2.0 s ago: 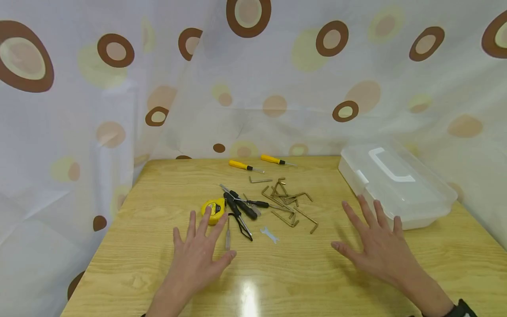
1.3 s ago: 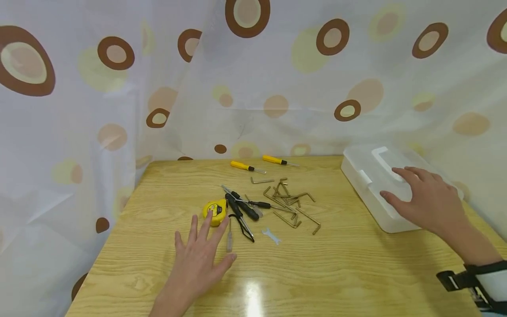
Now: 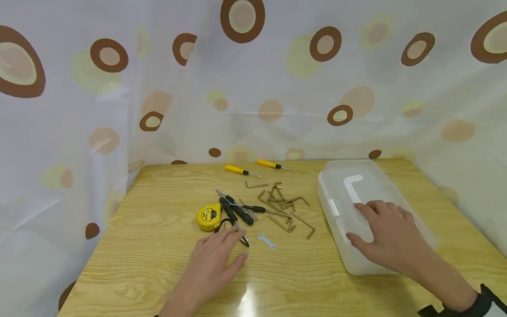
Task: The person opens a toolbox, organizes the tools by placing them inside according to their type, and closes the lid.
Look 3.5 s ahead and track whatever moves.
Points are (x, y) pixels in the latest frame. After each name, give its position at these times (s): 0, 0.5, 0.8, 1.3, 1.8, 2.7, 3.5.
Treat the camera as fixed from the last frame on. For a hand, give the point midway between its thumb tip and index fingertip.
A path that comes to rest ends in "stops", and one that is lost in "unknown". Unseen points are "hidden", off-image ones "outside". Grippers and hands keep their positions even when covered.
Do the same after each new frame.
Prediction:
white plastic toolbox with clear lid: (371, 216) (352, 228) (350, 231) (348, 234) (349, 233) (346, 225) (346, 224)
left hand: (253, 239) (299, 230) (308, 223) (313, 227) (313, 226) (320, 214) (315, 202)
right hand: (352, 218) (329, 250) (328, 261) (328, 271) (325, 265) (341, 246) (361, 239)

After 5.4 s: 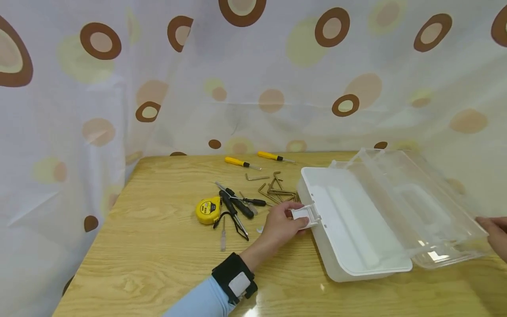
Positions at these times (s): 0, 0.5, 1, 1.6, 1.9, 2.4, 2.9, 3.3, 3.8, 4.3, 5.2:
white plastic toolbox with clear lid: (368, 217) (372, 217) (376, 216) (379, 206) (380, 199) stops
brass hex key: hidden hidden hidden (279, 218) (279, 218) (279, 218) (279, 218) (285, 221) (283, 229) (285, 235) (312, 261)
left hand: (310, 211) (313, 214) (308, 218) (240, 236) (237, 238) (256, 232) (278, 212) (283, 217) (280, 227) (280, 232) (303, 251)

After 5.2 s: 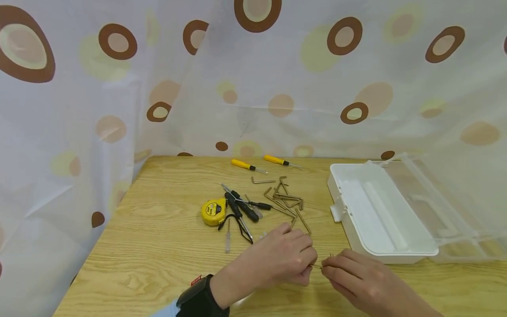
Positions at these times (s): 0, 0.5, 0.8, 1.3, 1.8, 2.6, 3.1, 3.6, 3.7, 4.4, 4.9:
brass hex key: (319, 266) (352, 232) (438, 192) (452, 206) (452, 208) (453, 214) stops
brass hex key: (286, 209) (286, 209) (286, 209) (286, 209) (286, 209) (288, 211) (291, 223) (288, 220) (286, 221) (285, 258) (327, 224)
left hand: (308, 256) (309, 245) (285, 247) (280, 251) (288, 244) (285, 210) (289, 220) (284, 222) (282, 222) (279, 252) (278, 250)
right hand: (328, 271) (372, 244) (438, 207) (461, 207) unknown

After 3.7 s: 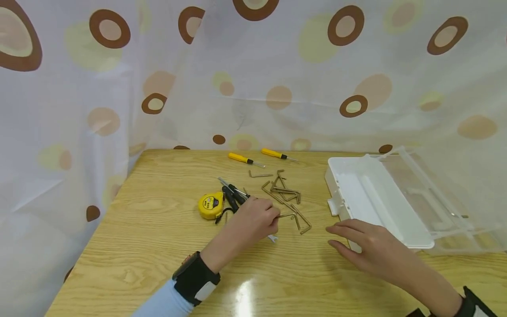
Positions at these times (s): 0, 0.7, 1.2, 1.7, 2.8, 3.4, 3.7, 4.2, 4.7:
brass hex key: (284, 216) (284, 253) (327, 220) (458, 178) (455, 200) (449, 193) stops
brass hex key: (303, 217) (303, 217) (303, 217) (303, 217) (303, 217) (302, 217) (301, 232) (297, 239) (302, 234)
left hand: (280, 217) (276, 247) (276, 245) (262, 256) (276, 251) (306, 238) (295, 247) (292, 254) (298, 247)
right hand: (330, 235) (292, 252) (347, 224) (467, 183) (462, 195) (422, 208) (419, 208) (413, 214) (372, 243)

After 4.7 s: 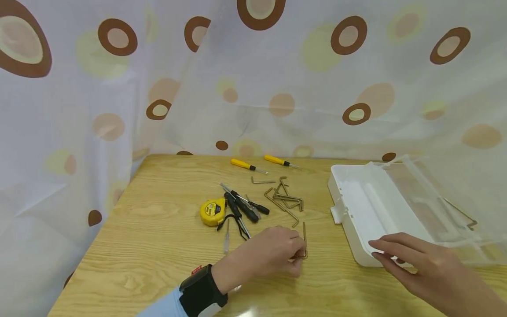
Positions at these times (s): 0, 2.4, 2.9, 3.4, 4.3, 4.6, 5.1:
brass hex key: (305, 242) (458, 209) (457, 211) (459, 211) (463, 213) stops
brass hex key: (284, 187) (284, 187) (284, 187) (284, 187) (284, 187) (284, 199) (286, 204)
left hand: (300, 255) (252, 254) (256, 257) (282, 233) (282, 206) (281, 207) (285, 199)
right hand: (376, 252) (468, 200) (464, 208) unknown

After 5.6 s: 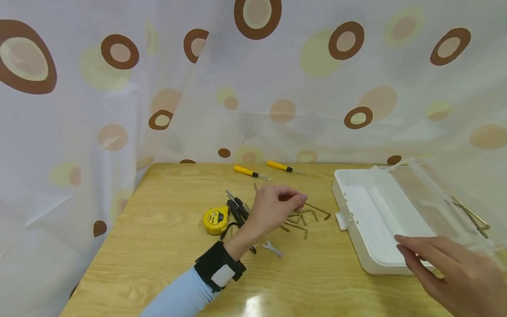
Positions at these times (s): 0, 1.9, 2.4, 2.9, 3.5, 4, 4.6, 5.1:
brass hex key: (314, 208) hidden hidden (462, 208) (467, 211) stops
thick brass hex key: (293, 215) (293, 215) (293, 215) (289, 214) (290, 225) (288, 219) (317, 226) (338, 259)
left hand: (310, 198) (291, 257) (293, 249) (293, 219) (290, 228) (292, 221) (321, 237) (339, 268)

